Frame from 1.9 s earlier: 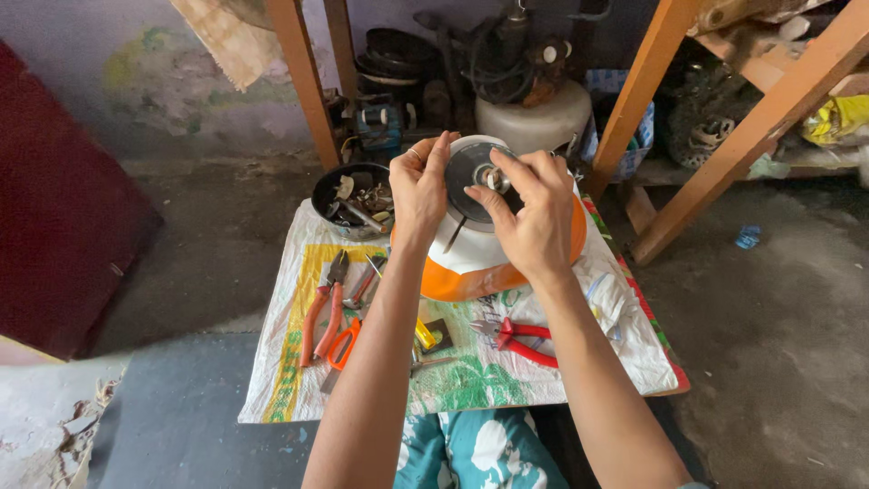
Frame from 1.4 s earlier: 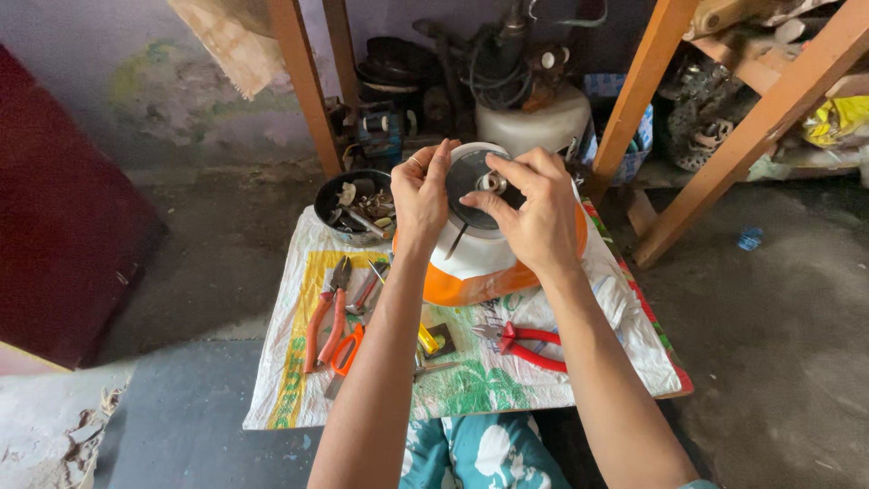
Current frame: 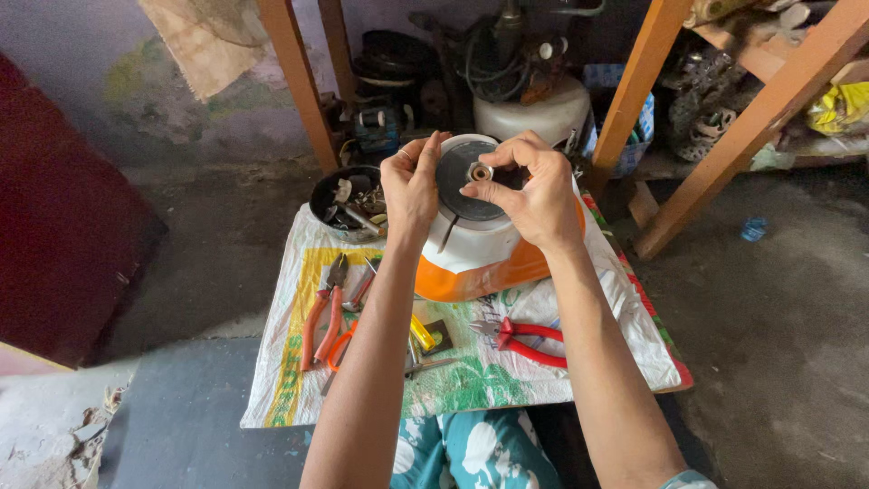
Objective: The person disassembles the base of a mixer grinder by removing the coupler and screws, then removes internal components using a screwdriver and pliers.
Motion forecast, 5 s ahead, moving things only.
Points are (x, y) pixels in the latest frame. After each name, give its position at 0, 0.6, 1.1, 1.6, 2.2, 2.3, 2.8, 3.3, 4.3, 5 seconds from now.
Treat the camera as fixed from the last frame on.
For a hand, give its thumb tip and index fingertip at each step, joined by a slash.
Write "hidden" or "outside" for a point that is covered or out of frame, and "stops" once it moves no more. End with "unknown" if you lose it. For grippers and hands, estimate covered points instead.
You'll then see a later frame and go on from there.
small metal hex nut: (481, 173) (483, 171) (482, 170) (481, 172) (480, 170) (482, 170) (479, 172) (483, 172) (498, 167) (481, 171)
left hand: (434, 138)/(446, 138) (471, 156)/(455, 142) (467, 150)/(453, 139) (469, 154)/(452, 138) (462, 151)/(449, 139) stops
right hand: (465, 192)/(483, 163) (457, 188)/(499, 162) (474, 180)/(487, 161) (468, 181)/(497, 153) (464, 179)/(496, 165) (463, 185)/(499, 156) (464, 182)/(497, 166) (468, 181)/(494, 164) (495, 175)/(502, 150) (479, 185)/(489, 137)

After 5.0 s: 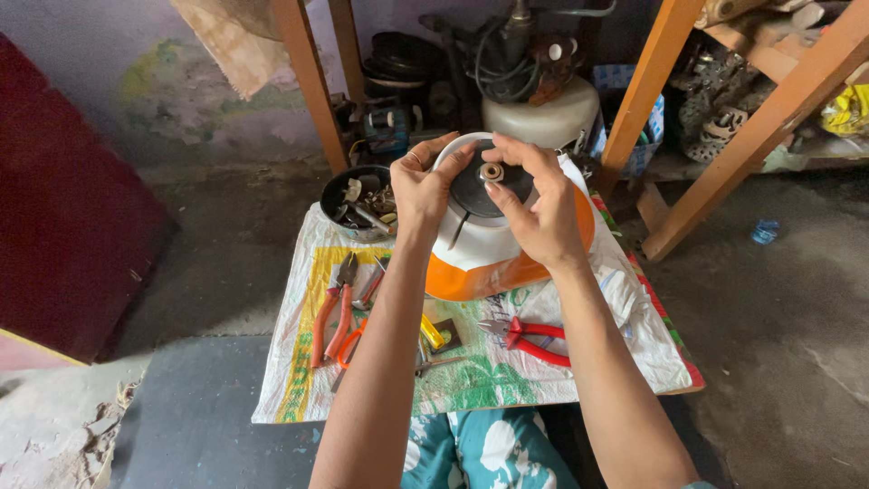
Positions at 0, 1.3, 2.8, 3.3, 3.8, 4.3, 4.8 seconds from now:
small metal hex nut: (492, 171) (494, 154) (486, 160) (474, 165) hidden hidden hidden
left hand: (467, 150)/(458, 137) (470, 158)/(484, 143) (470, 146)/(481, 143) (480, 159)/(483, 149) (349, 198)/(351, 206) (383, 164)/(372, 166) (474, 144)/(487, 138)
right hand: (489, 185)/(500, 136) (495, 160)/(517, 139) (478, 170)/(496, 150) (476, 187)/(492, 138) (470, 184)/(485, 149) (470, 189)/(484, 153) (485, 200)/(511, 158)

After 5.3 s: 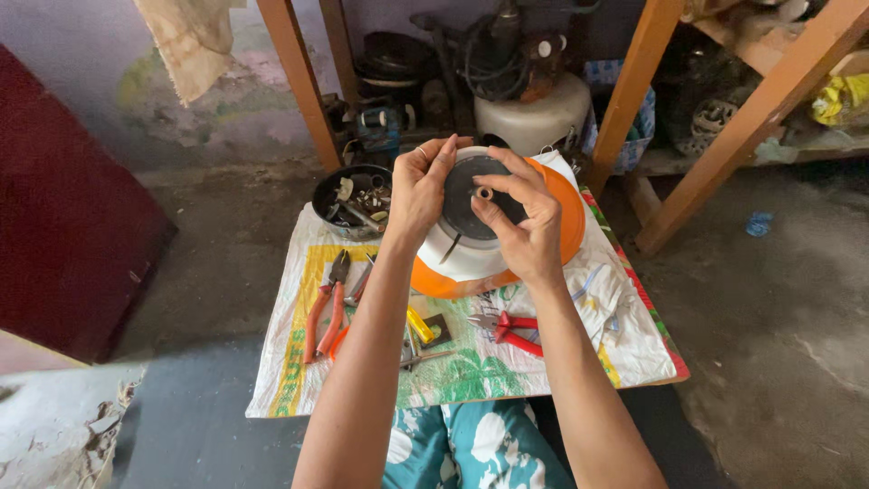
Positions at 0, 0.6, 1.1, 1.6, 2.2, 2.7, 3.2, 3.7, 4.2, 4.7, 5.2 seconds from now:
left hand: (452, 142)/(469, 142) (448, 143)/(465, 143) (446, 148)/(463, 142) (445, 152)/(462, 144) (444, 149)/(460, 143) (446, 144)/(448, 123) (455, 157)/(476, 122) (459, 161)/(473, 118) (456, 142)/(455, 98) (452, 139)/(451, 94) (467, 150)/(447, 90)
right hand: (472, 202)/(478, 182) (446, 236)/(499, 148) (454, 224)/(498, 152) (486, 193)/(506, 159) (448, 231)/(502, 161) (452, 218)/(501, 155) (451, 214)/(497, 157) (452, 216)/(496, 159) stops

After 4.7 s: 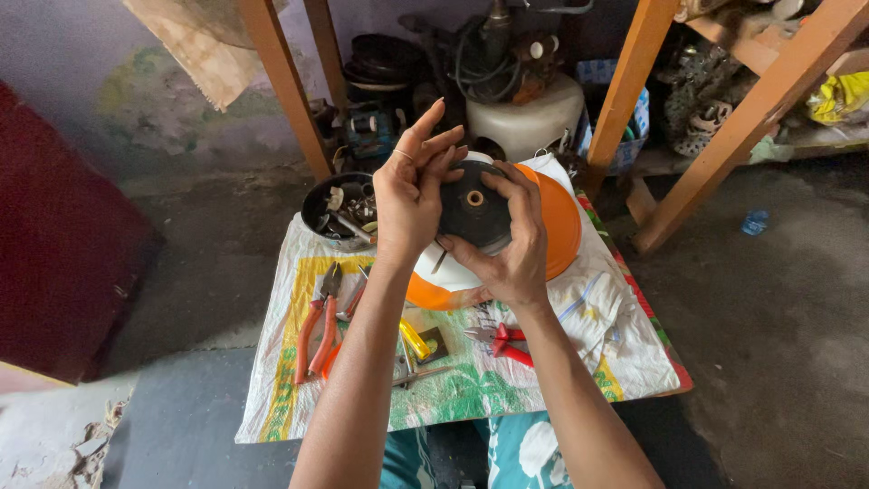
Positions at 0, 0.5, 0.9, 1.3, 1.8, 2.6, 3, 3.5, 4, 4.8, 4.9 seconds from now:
orange and white mixer grinder base: (479, 250) (479, 252) (478, 251) (478, 250) (478, 251) (480, 251) (475, 248) (469, 242) stops
round black coupler disc: (474, 202) (473, 204) (474, 205) (474, 204) (474, 206) (475, 206) (469, 192) (447, 164) stops
left hand: (440, 152)/(437, 105) (456, 162)/(432, 100) (438, 154)/(418, 95) (438, 151)/(418, 92) (449, 153)/(440, 104) (438, 141)/(442, 112) (430, 158)/(433, 132) (405, 143)/(419, 129) stops
right hand: (441, 236)/(488, 176) (442, 238)/(488, 178) (442, 239)/(488, 179) (443, 238)/(488, 179) (442, 240)/(488, 181) (444, 241)/(489, 183) (441, 229)/(473, 175) (435, 188)/(469, 141) (426, 209)/(444, 139) (425, 198)/(439, 146) (428, 208)/(435, 146)

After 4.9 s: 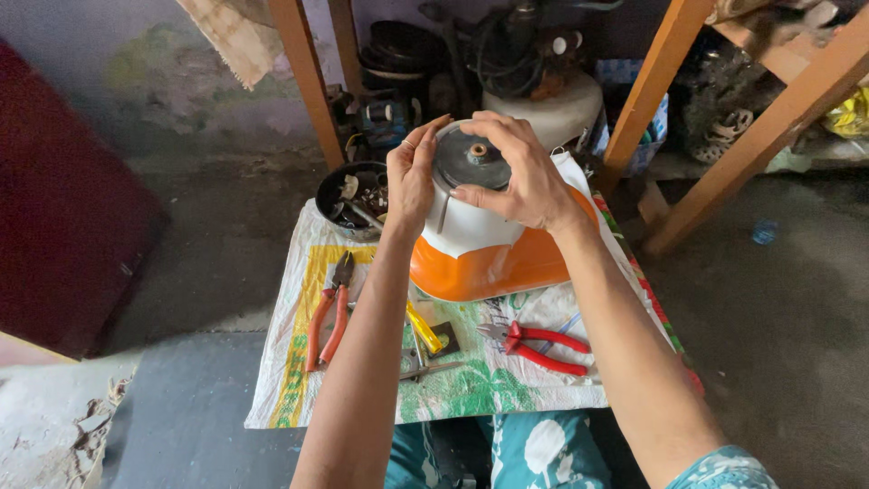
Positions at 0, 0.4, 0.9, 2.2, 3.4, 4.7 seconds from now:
round black coupler disc: (475, 158) (482, 158) (480, 158) (478, 155) (474, 157) (494, 150)
left hand: (432, 133)/(448, 120) (434, 133)/(453, 119) (433, 137)/(451, 121) (434, 135)/(450, 121) (430, 140)/(447, 122) (500, 186)/(463, 115)
right hand: (457, 197)/(467, 133) (479, 212)/(466, 138) (465, 200)/(485, 132) (458, 192)/(484, 131) (434, 190)/(455, 129) (519, 121)/(499, 126)

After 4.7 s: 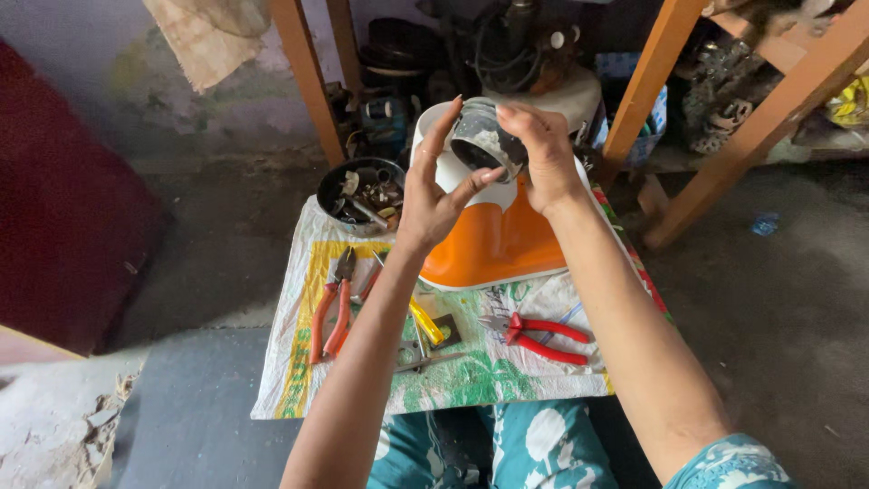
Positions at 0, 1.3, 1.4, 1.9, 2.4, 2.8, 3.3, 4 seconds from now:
orange and white mixer grinder base: (492, 217) (493, 220) (491, 223) stops
round black coupler disc: (486, 140) (371, 190) stops
left hand: (495, 177)/(455, 107) (441, 196)/(400, 169) (476, 256)/(403, 215) (485, 305)/(398, 242) (490, 306)/(404, 246) (486, 303)/(404, 249) (475, 238)/(397, 143) (469, 191)/(423, 118)
right hand: (512, 110)/(493, 117) (436, 175)/(469, 158) (432, 181)/(467, 162) (429, 199)/(469, 183) (429, 189)/(473, 184) (424, 196)/(467, 166) (438, 217)/(486, 141) (444, 222)/(495, 144)

